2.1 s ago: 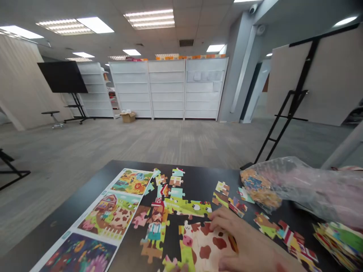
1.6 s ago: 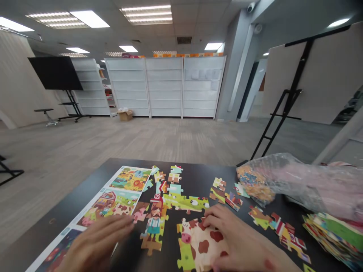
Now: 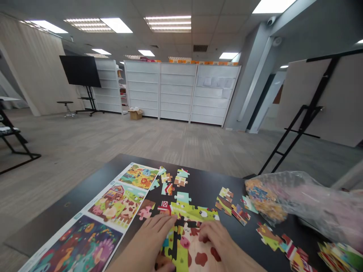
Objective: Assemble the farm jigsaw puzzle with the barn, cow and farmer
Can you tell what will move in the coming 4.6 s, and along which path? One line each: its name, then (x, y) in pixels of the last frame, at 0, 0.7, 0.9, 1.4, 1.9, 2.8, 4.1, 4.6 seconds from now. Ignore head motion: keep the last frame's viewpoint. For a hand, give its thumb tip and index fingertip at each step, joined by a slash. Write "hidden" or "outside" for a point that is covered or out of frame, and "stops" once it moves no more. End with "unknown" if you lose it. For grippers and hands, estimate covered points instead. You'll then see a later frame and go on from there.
cow puzzle section: (199, 248) (197, 247) (198, 247) (198, 245) (197, 243) (198, 246) (216, 259) (216, 259)
farmer puzzle section: (168, 240) (167, 242) (167, 241) (167, 239) (167, 238) hidden (172, 230) (172, 230)
left hand: (163, 267)/(177, 221) outside/(183, 223) outside/(193, 227) (176, 267)/(193, 227) (172, 265)/(181, 219) (176, 255)/(183, 221) unknown
right hand: (215, 257)/(200, 244) (216, 260)/(197, 242) (215, 271)/(196, 242) outside/(197, 246) outside/(192, 244) outside/(189, 237) outside outside

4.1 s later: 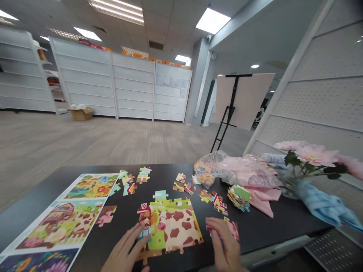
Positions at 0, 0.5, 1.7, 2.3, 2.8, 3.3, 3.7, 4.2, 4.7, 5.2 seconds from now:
cow legs and fence puzzle piece: (181, 178) (181, 178) (181, 178) (181, 178) (178, 173) (179, 225) (173, 246) (168, 258) (163, 246) (163, 248)
right hand: (213, 232)/(205, 225) (222, 242)/(216, 226) (228, 237)/(226, 225) (215, 207)/(212, 203) (172, 172)/(174, 169) (178, 229)/(176, 217) (179, 247)/(174, 246) (182, 267)/(175, 262) (176, 255)/(165, 252) (176, 255)/(163, 251)

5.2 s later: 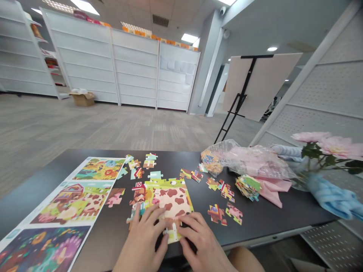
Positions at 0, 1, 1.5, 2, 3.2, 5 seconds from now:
pink and brown pig puzzle piece: (115, 197) (115, 197) (115, 197) (115, 197) (114, 197) (137, 236)
red striped barn puzzle piece: hidden (226, 189) (226, 189) (222, 191) (209, 196) (207, 196)
left hand: (161, 232)/(173, 223) (163, 242)/(179, 226) unknown
right hand: (187, 239)/(174, 234) (208, 237)/(209, 246) (239, 201)/(235, 192) (222, 197)/(219, 187) (208, 202)/(209, 193) (207, 206)/(208, 197)

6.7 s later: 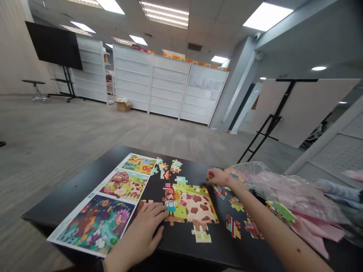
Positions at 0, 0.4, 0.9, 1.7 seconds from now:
brown puzzle piece with green stripe: (208, 182) (188, 233) (185, 236) (170, 231)
left hand: (158, 226)/(171, 216) (180, 236)/(180, 224) (179, 232)/(178, 226) (160, 231)/(168, 221)
right hand: (203, 176)/(204, 174) (190, 231)/(197, 233) (185, 246)/(191, 241) (181, 242)/(174, 243)

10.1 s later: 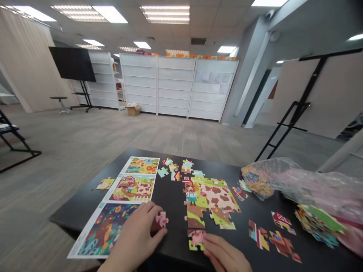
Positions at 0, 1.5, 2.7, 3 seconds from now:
pink and brown pig puzzle piece: (161, 221) (177, 219) (176, 214) (174, 219)
left hand: (161, 227)/(165, 220) (177, 225)/(185, 225) (180, 208)/(178, 210) (176, 214)/(171, 220)

